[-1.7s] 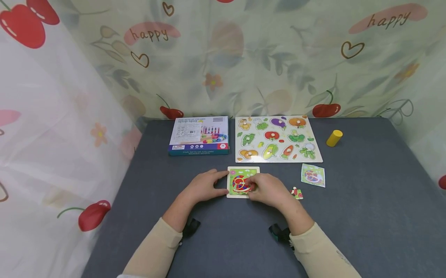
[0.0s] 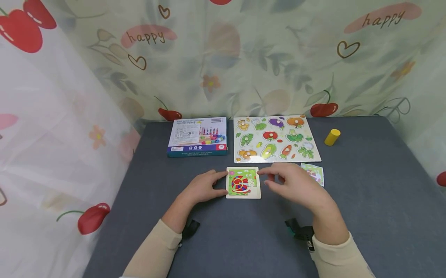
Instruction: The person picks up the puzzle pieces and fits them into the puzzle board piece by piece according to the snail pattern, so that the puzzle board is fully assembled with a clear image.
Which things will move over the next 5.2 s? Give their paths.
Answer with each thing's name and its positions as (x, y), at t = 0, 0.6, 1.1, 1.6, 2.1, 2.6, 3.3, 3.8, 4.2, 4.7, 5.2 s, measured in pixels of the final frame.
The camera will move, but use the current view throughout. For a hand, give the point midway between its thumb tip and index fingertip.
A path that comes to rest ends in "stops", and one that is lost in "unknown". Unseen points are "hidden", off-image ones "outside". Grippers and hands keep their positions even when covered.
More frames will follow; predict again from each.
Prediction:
green puzzle piece with red mushroom pattern: (296, 193) (296, 193) (296, 193) (296, 193) (294, 191) (285, 184) (271, 183) (265, 180) (260, 180) (255, 188) (254, 189)
right hand: (261, 178) (279, 175) (292, 180) (292, 188) (292, 187) (285, 183) (272, 181) (267, 181) (263, 180) (256, 188) (254, 189)

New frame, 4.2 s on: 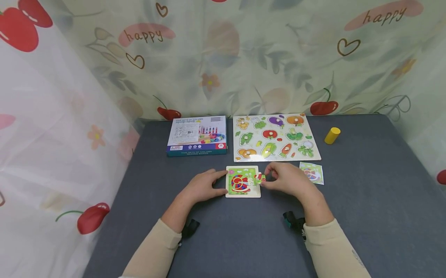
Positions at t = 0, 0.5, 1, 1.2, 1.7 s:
green puzzle piece with red mushroom pattern: (260, 179) (255, 187) stops
right hand: (263, 180) (256, 187) (253, 188) (251, 186) (250, 187)

